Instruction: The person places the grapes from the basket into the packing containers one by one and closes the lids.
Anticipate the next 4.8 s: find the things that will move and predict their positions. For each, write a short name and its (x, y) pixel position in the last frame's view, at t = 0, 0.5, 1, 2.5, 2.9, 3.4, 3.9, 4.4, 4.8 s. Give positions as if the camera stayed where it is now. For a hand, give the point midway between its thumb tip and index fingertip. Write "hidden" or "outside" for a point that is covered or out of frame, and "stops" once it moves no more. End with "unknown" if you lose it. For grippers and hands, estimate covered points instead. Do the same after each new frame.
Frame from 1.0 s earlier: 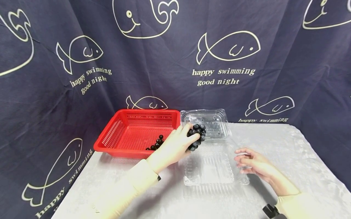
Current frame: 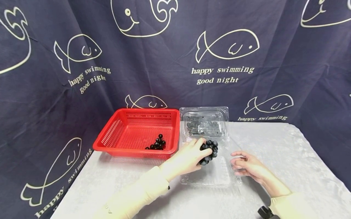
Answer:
large bunch of blue-black grapes: (208, 152) (215, 160) (218, 165) (218, 171) (217, 172) (216, 172) (213, 173) stops
left hand: (210, 160) (216, 168) (221, 173) (222, 178) (222, 180) (213, 177) (208, 171) (205, 163) (197, 155)

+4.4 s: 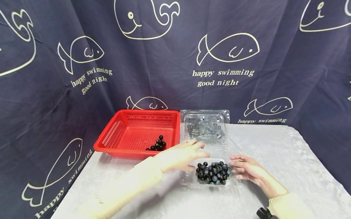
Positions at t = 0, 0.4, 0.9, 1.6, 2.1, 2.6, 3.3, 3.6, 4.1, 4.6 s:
left hand: (206, 164) (198, 156) (191, 146) (179, 139) (175, 140) (172, 142) (168, 147) (168, 146) (169, 138) (171, 142)

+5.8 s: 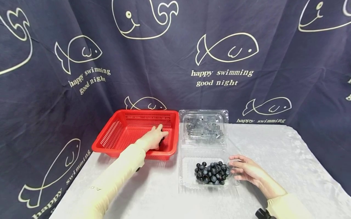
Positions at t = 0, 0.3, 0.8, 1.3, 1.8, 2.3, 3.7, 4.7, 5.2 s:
small bunch of glossy black grapes: (161, 140) (161, 138) (161, 136) (165, 132) (171, 131) (176, 132) (192, 138) (201, 146) (201, 150)
left hand: (165, 142) (167, 139) (167, 137) (170, 134) (178, 133) (182, 135) (198, 142) (208, 151) (209, 155)

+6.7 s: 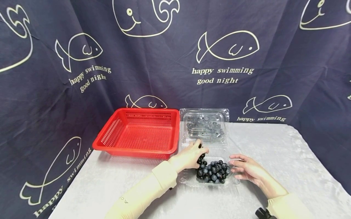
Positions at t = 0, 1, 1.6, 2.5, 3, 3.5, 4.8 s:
left hand: (207, 160) (207, 158) (202, 159) (194, 163) (190, 166) (185, 168) (184, 169)

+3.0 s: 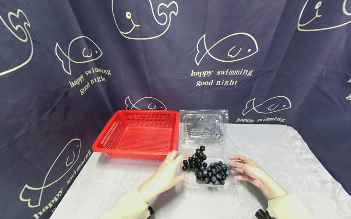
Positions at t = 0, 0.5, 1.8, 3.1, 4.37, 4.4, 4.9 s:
right hand: (233, 162) (233, 162) (233, 161) (236, 148) (235, 122) (235, 122) (231, 116)

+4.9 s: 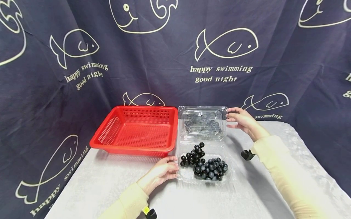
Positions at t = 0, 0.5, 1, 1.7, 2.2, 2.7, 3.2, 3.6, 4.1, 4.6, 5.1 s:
clear plastic clamshell container: (203, 146) (203, 146) (203, 146) (203, 146) (203, 147) (203, 147) (204, 149) (204, 150) (204, 151) stops
right hand: (230, 113) (229, 112) (230, 113) (232, 115) (232, 115) (233, 117) (235, 120) (237, 123) (238, 127) (238, 131) (240, 134)

